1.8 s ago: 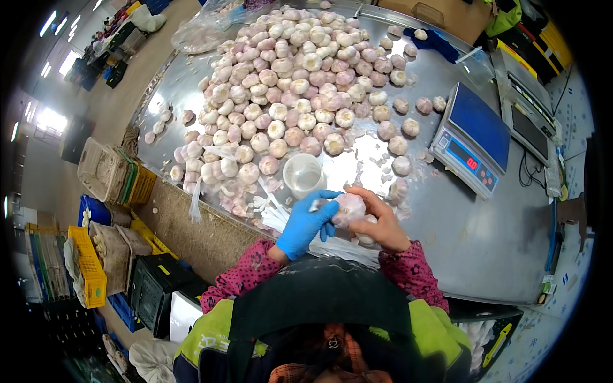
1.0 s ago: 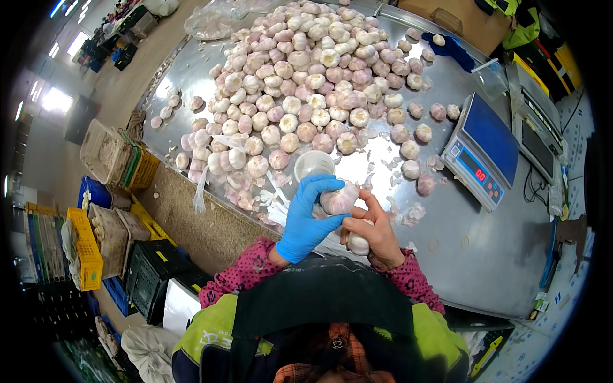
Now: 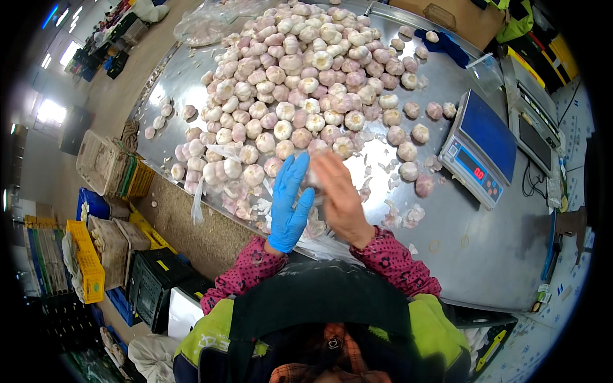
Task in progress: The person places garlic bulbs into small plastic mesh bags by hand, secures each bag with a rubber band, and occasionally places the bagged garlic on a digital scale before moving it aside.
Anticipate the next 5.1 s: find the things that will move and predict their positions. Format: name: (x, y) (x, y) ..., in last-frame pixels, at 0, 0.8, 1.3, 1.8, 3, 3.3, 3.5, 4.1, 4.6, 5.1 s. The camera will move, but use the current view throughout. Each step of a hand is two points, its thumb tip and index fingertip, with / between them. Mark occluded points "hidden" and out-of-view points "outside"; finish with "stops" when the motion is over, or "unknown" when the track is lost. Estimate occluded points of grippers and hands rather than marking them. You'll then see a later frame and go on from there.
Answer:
white mesh bag: hidden hidden hidden hidden (363, 185) (367, 181) (366, 178) (369, 175) stops
pinkish garlic bulb: (343, 146) (346, 144) (312, 179) (309, 181) hidden hidden hidden hidden hidden hidden
left hand: (316, 192)/(303, 162) (317, 194)/(312, 166) (323, 199)/(310, 162) (286, 191)/(296, 198) (360, 202)/(374, 215) (361, 201)/(364, 213) (357, 193)/(362, 207) (368, 189)/(377, 201) (370, 186)/(379, 196) (373, 188)/(369, 203)
right hand: (330, 190)/(317, 163) (352, 145)/(344, 143) (351, 158)/(338, 161) (316, 185)/(317, 152) (354, 249)/(350, 241) (374, 220)/(375, 211) (355, 220)/(368, 205) (360, 246)/(351, 251) (375, 226)/(378, 233) (360, 236)/(366, 245)

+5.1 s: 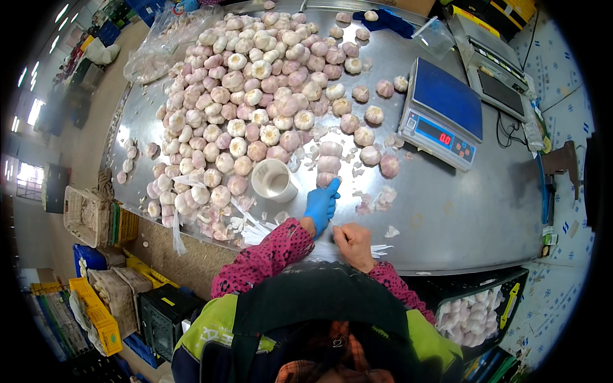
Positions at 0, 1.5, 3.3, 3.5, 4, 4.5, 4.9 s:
white mesh bag: (329, 166) (323, 219) hidden hidden hidden hidden hidden
left hand: (338, 180)/(339, 196) (321, 214)/(325, 214) (316, 261)/(317, 262) (303, 240)/(309, 251) (287, 226)/(297, 224) (291, 222)/(303, 222) (304, 227)/(301, 222)
right hand: (335, 230)/(344, 238) (331, 223)/(328, 219) (316, 237)/(318, 235) (318, 239)/(323, 237) (323, 251)/(325, 249) (302, 221)/(316, 221) (312, 201)/(313, 209)

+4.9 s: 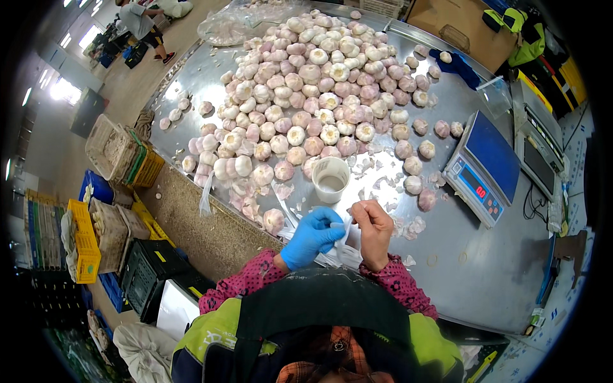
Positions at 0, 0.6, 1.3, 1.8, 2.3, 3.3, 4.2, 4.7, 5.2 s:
white mesh bag: (344, 233) (309, 195) (314, 203) (324, 184) (326, 190) stops
white garlic bulb: (365, 132) (365, 132) (365, 132) (365, 132) (365, 132) (379, 144) (329, 188) (329, 188) hidden
pink garlic bulb: (426, 199) (426, 199) (426, 199) (426, 199) (426, 199) (426, 199) (426, 199) (419, 195) (322, 187)
left hand: (340, 228)/(339, 223) (295, 171)/(301, 163) (298, 186)/(304, 174) (308, 183)/(311, 178) (332, 212)/(321, 175) (336, 165)/(345, 156) (326, 213)/(328, 173) (325, 198)/(332, 179) (301, 191)/(303, 176)
right hand: (356, 207)/(354, 214) (366, 186)/(363, 181) (338, 216)/(340, 220) (344, 180)/(348, 183) (332, 216)/(333, 176) (391, 132)/(376, 130) (348, 198)/(359, 173) (420, 198)/(424, 187) (330, 196)/(325, 177)

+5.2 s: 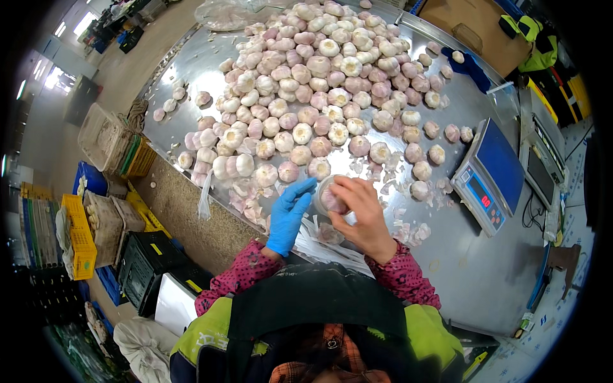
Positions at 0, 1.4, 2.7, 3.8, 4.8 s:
white mesh bag: (332, 196) (387, 219) (386, 198) (377, 237) (385, 239)
left hand: (309, 197)/(310, 180) (375, 218)/(393, 224) (380, 206)/(382, 225) (373, 232)/(371, 226) (382, 231)/(382, 228)
right hand: (341, 207)/(338, 188) (390, 245)/(383, 231) (372, 255)/(364, 266) (387, 225)/(388, 222) (405, 229)/(402, 227)

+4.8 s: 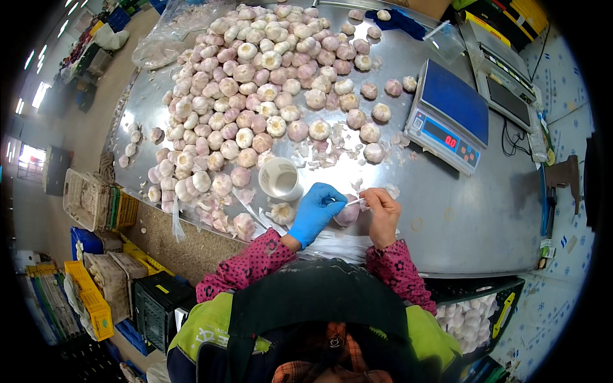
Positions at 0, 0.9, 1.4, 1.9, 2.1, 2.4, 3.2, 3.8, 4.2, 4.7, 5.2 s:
white plastic tube: (280, 179) (280, 179) (280, 179) (280, 179) (280, 179) (280, 179) (280, 179) (280, 179) (299, 197) (314, 155) (314, 155)
white mesh bag: hidden hidden hidden (271, 239) (280, 235) (307, 214) (316, 230) (301, 195) (310, 195) (314, 155) (314, 155)
pale pink garlic bulb: (243, 226) (243, 226) (243, 226) (243, 226) (243, 226) (243, 226) (243, 226) (243, 226) (243, 226) (248, 220) (254, 214)
left hand: (343, 204)/(341, 201) (346, 226)/(354, 225) (310, 259)/(315, 264) (267, 230)/(278, 229) (265, 220)/(275, 215) (300, 221)/(306, 218) (308, 233)/(308, 221) (280, 187)/(283, 181) (305, 211)/(285, 169) (267, 189)/(255, 161) (244, 223)/(240, 204)
right hand: (367, 195)/(363, 194) (501, 309)/(504, 303) (296, 233)/(301, 232) (292, 247)/(295, 246) (314, 257)/(317, 254) (316, 225)/(321, 223) (330, 210)/(329, 216) (323, 172)/(324, 176) (330, 202)/(325, 164) (326, 183)/(336, 165) (275, 208)/(268, 198)

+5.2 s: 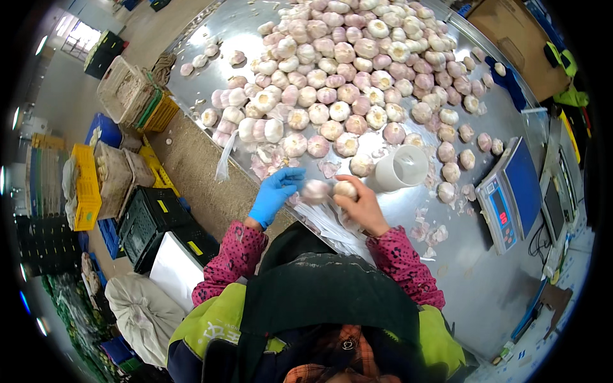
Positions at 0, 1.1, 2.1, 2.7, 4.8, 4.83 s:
white mesh bag: (402, 168) (402, 168) (402, 168) (402, 168) (406, 193) (406, 193)
yellowish garlic bulb: (345, 191) (353, 207) (424, 223) (440, 165) hidden hidden
pale pink garlic bulb: (315, 191) (345, 182) (419, 198) hidden hidden hidden
white garlic bulb: (295, 145) (295, 145) (331, 159) hidden hidden hidden
left hand: (298, 193)/(303, 172) (330, 189)/(341, 167) (327, 165)/(326, 144) (406, 190)/(414, 144) (399, 209)/(401, 223) (400, 210)/(401, 223)
right hand: (339, 196)/(337, 182) (346, 191)/(349, 182) (407, 213)/(422, 185) (440, 168)/(438, 146) (407, 246)/(411, 230) (413, 241)/(414, 227)

